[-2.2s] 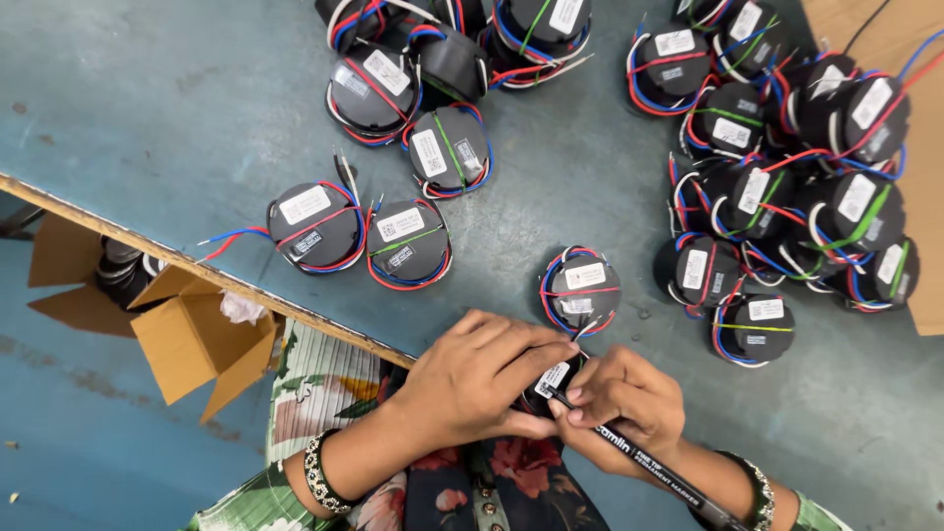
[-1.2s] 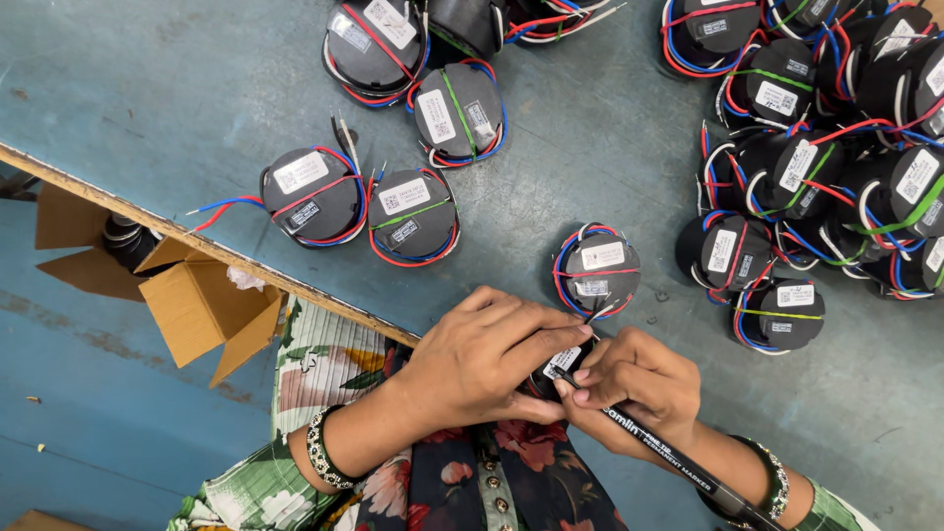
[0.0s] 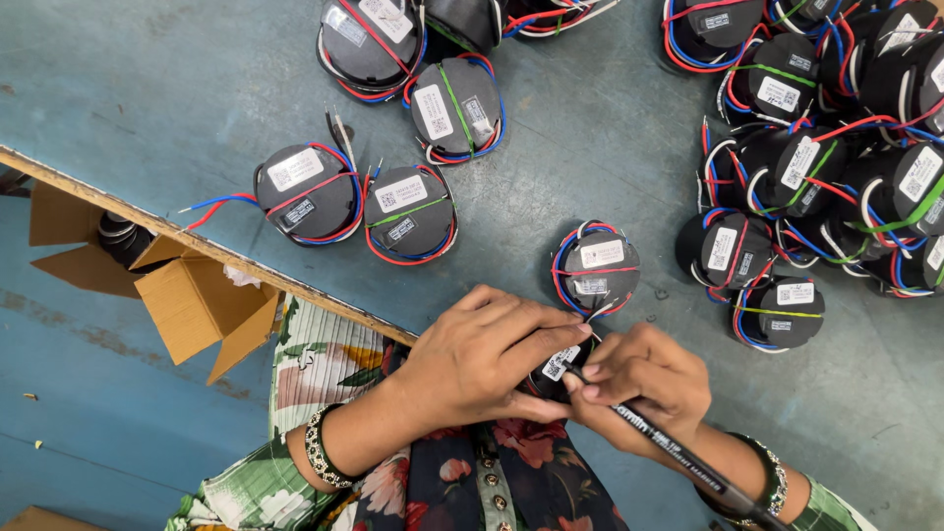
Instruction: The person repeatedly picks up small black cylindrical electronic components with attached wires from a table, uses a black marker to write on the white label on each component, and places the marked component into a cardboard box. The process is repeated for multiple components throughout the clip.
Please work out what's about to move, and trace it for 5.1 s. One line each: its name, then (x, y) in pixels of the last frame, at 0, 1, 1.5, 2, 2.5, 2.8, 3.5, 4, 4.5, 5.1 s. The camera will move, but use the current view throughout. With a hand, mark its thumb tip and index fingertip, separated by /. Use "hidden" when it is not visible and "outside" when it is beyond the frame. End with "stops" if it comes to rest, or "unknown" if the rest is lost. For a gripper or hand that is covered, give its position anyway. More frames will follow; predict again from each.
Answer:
black marker pen: (676, 451) (668, 448) (668, 447) (669, 444) (676, 450) (752, 439) (788, 461) (724, 486) (683, 467) (678, 463)
black wired component with green band: (561, 367) (559, 367) (558, 367) (557, 368) (559, 370) (562, 369) (688, 165) stops
black wired component with red band: (599, 270) (599, 270) (599, 270) (599, 270) (599, 270) (599, 270) (599, 270) (571, 373) stops
left hand: (560, 418)/(581, 331) (558, 422)/(579, 331) (559, 419)/(579, 331) (562, 420)/(576, 332) (564, 422)/(579, 335) (570, 421)/(581, 333) (669, 307)/(680, 156) (575, 439)/(599, 342) (562, 435)/(583, 348) (560, 432)/(589, 346)
right hand: (568, 381)/(598, 392) (562, 382)/(592, 392) (564, 380)/(598, 392) (565, 373)/(598, 385) (569, 380)/(603, 392) (610, 376)/(647, 388) (634, 376)/(674, 400) (585, 397)/(621, 411) (572, 403)/(604, 411) (570, 405)/(604, 414)

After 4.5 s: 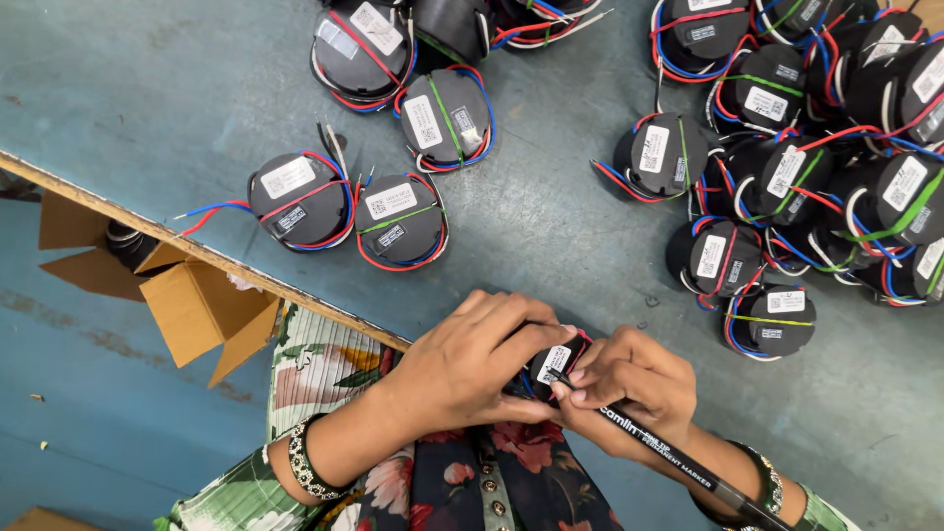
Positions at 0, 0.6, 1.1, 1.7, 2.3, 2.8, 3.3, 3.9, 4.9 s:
black marker pen: (664, 450) (659, 447) (659, 448) (666, 450) (665, 452) (666, 448) (666, 448) (672, 448) (704, 464)
right hand: (556, 391)/(587, 397) (555, 393)/(587, 400) (554, 391)/(587, 401) (556, 391)/(588, 399) (561, 390)/(593, 398) (563, 389)/(595, 396) (561, 387)/(590, 395) (565, 384)/(594, 392) (586, 394)/(618, 411)

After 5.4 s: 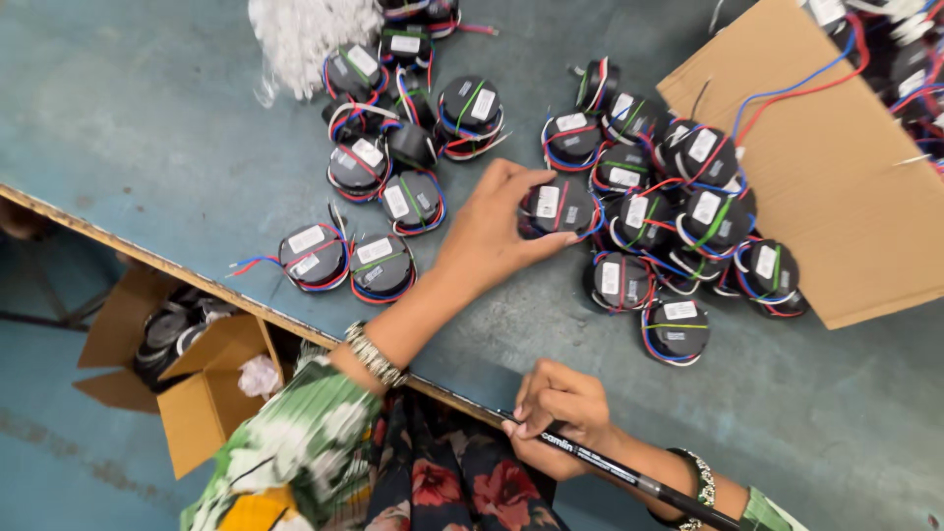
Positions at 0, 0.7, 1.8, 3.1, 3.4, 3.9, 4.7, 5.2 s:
black marker pen: (627, 475) (629, 440) (654, 400) (589, 444) (588, 446) (595, 447) (607, 443) (595, 448)
black wired component with green band: (470, 103) (506, 125) (507, 370) (501, 383) (500, 385) (502, 388) (505, 393) (507, 396)
left hand: (566, 241)/(546, 176) (498, 164)/(507, 91) (521, 419)/(516, 326) (508, 433)/(497, 365) (508, 433)/(497, 363) (508, 436)/(498, 364) stops
right hand: (510, 423)/(533, 430) (519, 396)/(547, 402) (545, 360)/(573, 368) (511, 413)/(534, 417) (511, 417)/(533, 417) (514, 417)/(538, 419) (522, 410)/(545, 412) (516, 417)/(537, 420)

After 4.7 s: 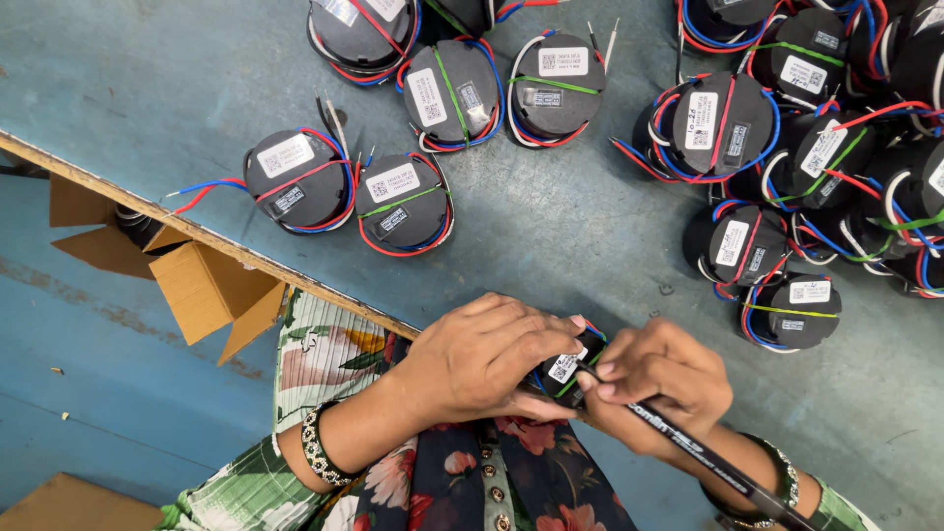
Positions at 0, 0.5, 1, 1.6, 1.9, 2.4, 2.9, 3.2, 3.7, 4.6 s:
black marker pen: (693, 450) (674, 451) (684, 448) (684, 447) (690, 445) (688, 445) (775, 419) (764, 392) (768, 415) (674, 468)
black wired component with green band: (568, 364) (569, 365) (568, 364) (568, 363) (568, 365) (567, 365) (558, 353) (702, 34) outside outside
black wired component with green band: (558, 84) (558, 84) (558, 84) (558, 84) (558, 84) (558, 84) (558, 84) (558, 84) (558, 84) (563, 369)
left hand: (568, 415)/(567, 341) (565, 422)/(567, 342) (567, 418)/(567, 341) (567, 418)/(567, 341) (568, 420)/(570, 344) (568, 417)/(568, 343) (577, 418)/(551, 327) (725, 139)/outside (569, 131)/(609, 24) (562, 414)/(578, 332)
right hand: (582, 378)/(614, 388) (573, 383)/(602, 396) (574, 377)/(610, 390) (576, 380)/(608, 393) (579, 378)/(613, 388) (577, 376)/(614, 389) (632, 366)/(673, 378) (615, 343)/(656, 351) (616, 355)/(659, 370) (573, 388)/(602, 403)

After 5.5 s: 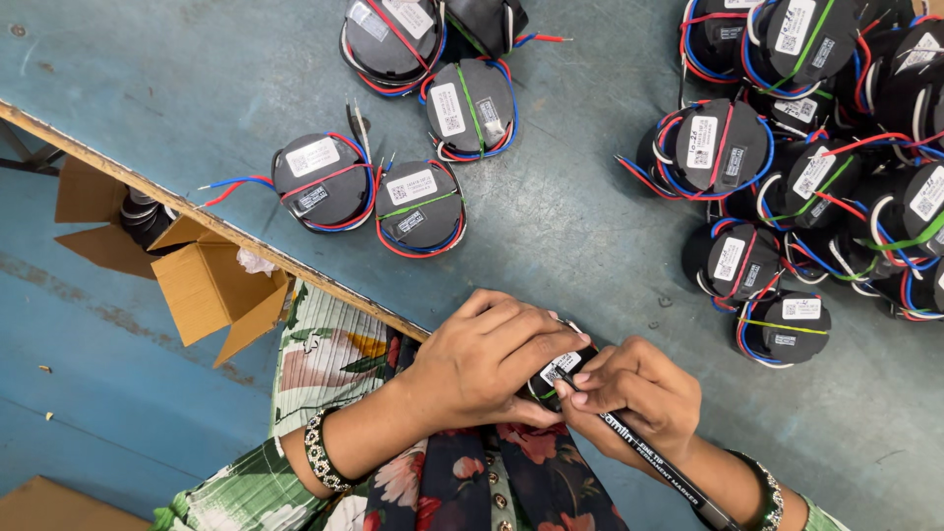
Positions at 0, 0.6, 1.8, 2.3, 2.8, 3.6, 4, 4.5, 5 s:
black marker pen: (645, 450) (651, 452) (661, 455) (660, 448) (667, 450) (686, 458) (660, 491) (684, 513) (677, 418)
black wired component with green band: (558, 369) (560, 371) (560, 372) (559, 370) (560, 370) (563, 371) (589, 274) outside outside
left hand: (556, 425)/(577, 335) (560, 422)/(578, 337) (562, 428)/(578, 338) (564, 426)/(576, 337) (564, 428)/(578, 337) (565, 418)/(580, 336) (597, 319)/(595, 205) outside unknown
right hand: (556, 389)/(585, 398) (562, 385)/(594, 399) (567, 386)/(599, 399) (568, 380)/(599, 395) (571, 380)/(604, 393) (581, 385)/(612, 399) (572, 428)/(598, 445) (563, 421)/(595, 445) (550, 408)/(587, 410)

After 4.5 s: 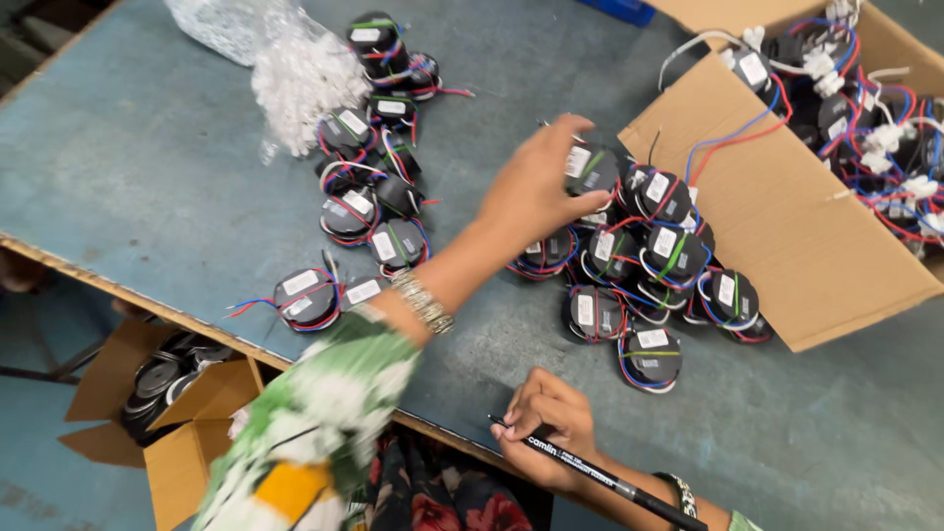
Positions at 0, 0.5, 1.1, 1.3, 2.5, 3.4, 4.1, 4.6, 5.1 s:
black marker pen: (597, 473) (580, 411) (578, 408) (583, 381) (585, 333) (577, 335) (581, 341) (617, 371) (613, 390)
black wired component with green band: (588, 168) (540, 166) stops
black wired component with green band: (373, 37) (396, 2) hidden hidden (445, 260) (445, 260) (445, 260) (457, 280) (485, 372)
black printed component with red band: (419, 75) (419, 75) (445, 89) (478, 138) (475, 187) stops
left hand: (609, 196)/(589, 120) (432, 15)/outside (434, 92)/(446, 70) (461, 142)/(485, 120) (410, 365)/(405, 329) (434, 383)/(434, 372) (416, 462)/(440, 439) (480, 300)/(453, 235) (469, 423)/(494, 332)
right hand: (498, 427)/(521, 436) (492, 430)/(518, 424) (491, 420)/(516, 415) (495, 398)/(519, 391) (504, 342)/(518, 335) (500, 344)/(514, 337) (500, 354)/(516, 347) (528, 345)/(548, 345) (521, 355)/(543, 359)

